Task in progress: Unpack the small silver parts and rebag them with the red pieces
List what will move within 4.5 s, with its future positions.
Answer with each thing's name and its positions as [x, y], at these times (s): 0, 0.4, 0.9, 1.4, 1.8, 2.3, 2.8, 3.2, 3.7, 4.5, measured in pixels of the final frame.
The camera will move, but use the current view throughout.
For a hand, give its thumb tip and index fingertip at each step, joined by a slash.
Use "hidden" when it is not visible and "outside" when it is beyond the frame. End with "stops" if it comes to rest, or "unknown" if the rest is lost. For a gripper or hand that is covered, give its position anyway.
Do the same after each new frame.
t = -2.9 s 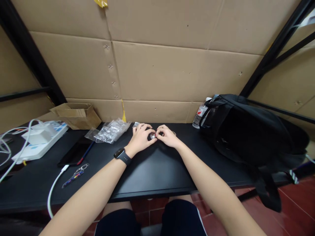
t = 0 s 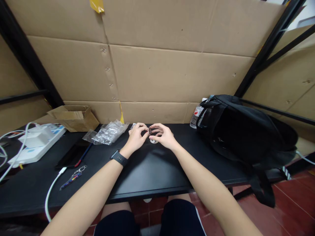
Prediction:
round silver disc: [150, 131] [150, 131] [152, 131] [150, 131] [151, 134] [149, 136] [160, 146] stops
small clear plastic bag: hidden hidden hidden hidden hidden hidden hidden hidden [122, 128] [150, 130]
small red piece: [148, 131] [149, 131] [151, 132] [152, 133] [152, 135] [153, 136] [162, 142] stops
left hand: [148, 132]/[149, 133] [148, 133]/[149, 133] [149, 130]/[149, 131] [148, 132]/[149, 132] [153, 140]/[152, 132] [152, 142]/[151, 135] [126, 131]/[126, 127] [123, 135]/[119, 133] [117, 124]/[117, 126] [155, 142]/[159, 141]
right hand: [150, 138]/[151, 128] [149, 138]/[153, 130] [153, 128]/[151, 133] [152, 133]/[152, 135] [152, 135]/[153, 138] [156, 136]/[156, 138] [163, 143]/[165, 144] [165, 137]/[163, 138] [166, 136]/[165, 136] [164, 147]/[161, 146]

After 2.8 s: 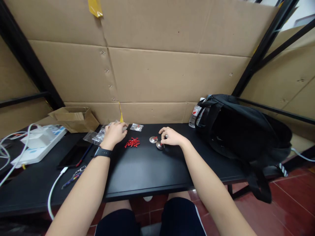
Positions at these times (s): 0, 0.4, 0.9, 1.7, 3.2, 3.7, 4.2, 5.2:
round silver disc: [153, 140] [153, 140] [153, 140] hidden [149, 129] [151, 133] [157, 129] [163, 136]
round silver disc: [159, 146] [161, 145] [161, 145] [161, 146] [156, 128] [152, 133] [157, 129] [164, 136]
small clear plastic bag: hidden hidden [121, 129] [149, 130] [150, 132] [149, 132] [148, 132] [153, 136]
small red piece: [156, 138] [156, 138] [156, 138] hidden [148, 129] hidden hidden hidden
small red piece: [161, 142] [161, 142] [161, 142] [162, 143] [158, 128] [154, 133] [157, 134] [162, 136]
left hand: [125, 131]/[126, 128] [123, 135]/[118, 133] [117, 125]/[116, 126] [154, 141]/[158, 141] [148, 129]/[148, 130] [149, 131]/[149, 131] [137, 135]/[143, 134] [151, 145]/[157, 142]
right hand: [162, 142]/[164, 144] [163, 136]/[162, 137] [165, 136]/[163, 136] [163, 147]/[160, 146] [157, 130]/[159, 131] [153, 131]/[152, 124] [155, 131]/[156, 123] [163, 143]/[161, 138]

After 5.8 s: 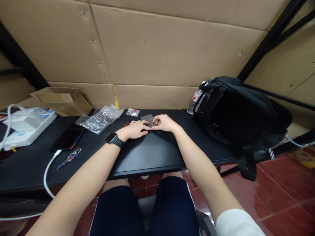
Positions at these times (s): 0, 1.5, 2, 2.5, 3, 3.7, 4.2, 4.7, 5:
round silver disc: [156, 122] [152, 122] [149, 120] [149, 123] [147, 123] [145, 114] [143, 111] stops
round silver disc: [157, 122] [153, 122] [151, 120] [150, 123] [148, 123] [145, 114] [144, 111] stops
small clear plastic bag: [148, 121] [151, 123] [150, 120] [149, 122] [147, 123] [145, 113] [143, 111] stops
left hand: [147, 132]/[153, 131] [146, 125]/[146, 125] [143, 120]/[143, 113] [146, 127]/[147, 124] [142, 122]/[144, 118] [140, 120]/[139, 117] [136, 119]/[138, 114] [139, 125]/[137, 126] [135, 128]/[133, 130]
right hand: [152, 130]/[154, 126] [155, 125]/[154, 122] [157, 119]/[154, 114] [153, 127]/[151, 123] [152, 122]/[151, 119] [145, 121]/[145, 117] [158, 116]/[158, 112] [164, 125]/[165, 120] [164, 124]/[165, 120]

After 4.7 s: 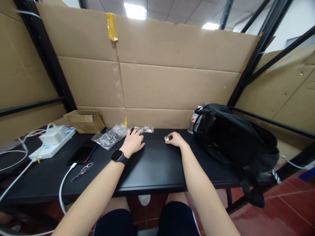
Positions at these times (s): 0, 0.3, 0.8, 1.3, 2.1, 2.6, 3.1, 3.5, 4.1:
round silver disc: [167, 138] [167, 138] [162, 134] [151, 136] [149, 136] [150, 135] [151, 135] [152, 141] [153, 144]
small red piece: hidden hidden [147, 138] [149, 135] hidden hidden hidden [152, 139] [154, 143]
left hand: [145, 142]/[143, 143] [141, 145]/[139, 147] [147, 138]/[148, 138] [148, 136]/[149, 136] [148, 137]/[148, 138] [149, 137]/[149, 137] [150, 136]/[150, 137] [152, 143]/[153, 139] [139, 145]/[138, 146]
right hand: [167, 142]/[168, 138] [167, 142]/[168, 138] [163, 140]/[162, 132] [150, 141]/[150, 132] [149, 142]/[148, 133] [149, 143]/[149, 133] [151, 136]/[152, 138] [153, 138]/[153, 140] [166, 140]/[166, 136]

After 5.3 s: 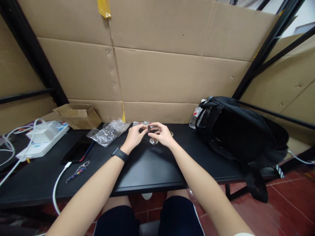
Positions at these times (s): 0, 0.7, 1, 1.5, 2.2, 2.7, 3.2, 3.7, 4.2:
round silver disc: [154, 141] [154, 141] [154, 141] [154, 141] [154, 141] [155, 140] [153, 132] [151, 131] [152, 129]
round silver disc: [149, 129] [150, 130] [150, 130] [151, 129] [147, 139] [147, 142] [149, 133] [149, 131] [151, 129]
small red piece: [155, 140] [155, 140] [155, 140] [155, 140] [156, 138] [157, 138] [154, 132] hidden hidden
small red piece: [147, 129] [148, 130] [149, 131] [150, 130] [148, 137] [147, 140] [147, 133] [148, 131] [148, 129]
left hand: [147, 130]/[149, 130] [147, 130]/[148, 130] [147, 130]/[148, 130] [149, 131]/[149, 132] [149, 138]/[148, 138] [146, 140]/[147, 142] [147, 133]/[147, 135] [148, 131]/[149, 132] [138, 127]/[137, 126]
right hand: [149, 135]/[150, 126] [149, 135]/[152, 130] [149, 134]/[152, 130] [150, 132]/[151, 133] [152, 138]/[151, 135] [158, 140]/[157, 140] [155, 133]/[155, 134] [151, 131]/[153, 131] [152, 132]/[152, 126]

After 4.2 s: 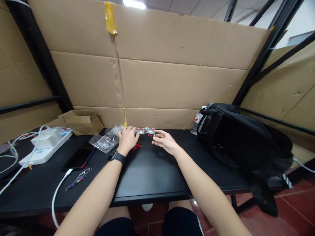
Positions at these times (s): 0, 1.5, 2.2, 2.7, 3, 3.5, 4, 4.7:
round silver disc: [154, 135] [167, 142] [164, 142] [160, 141] [157, 141] [156, 141] [154, 139] [153, 143]
round silver disc: [153, 135] [166, 142] [163, 142] [159, 141] [156, 140] [154, 141] [152, 139] [152, 143]
left hand: [140, 132]/[139, 131] [157, 155]/[163, 152] [156, 157]/[162, 153] [154, 156]/[161, 154] [152, 156]/[158, 153] [147, 151]/[154, 144] [149, 141]/[149, 141] [151, 147]/[151, 144]
right hand: [154, 138]/[154, 132] [165, 150]/[165, 145] [163, 150]/[161, 144] [159, 146]/[160, 141] [158, 143]/[158, 139] [159, 139]/[157, 139] [159, 141]/[159, 142] [157, 146]/[154, 143]

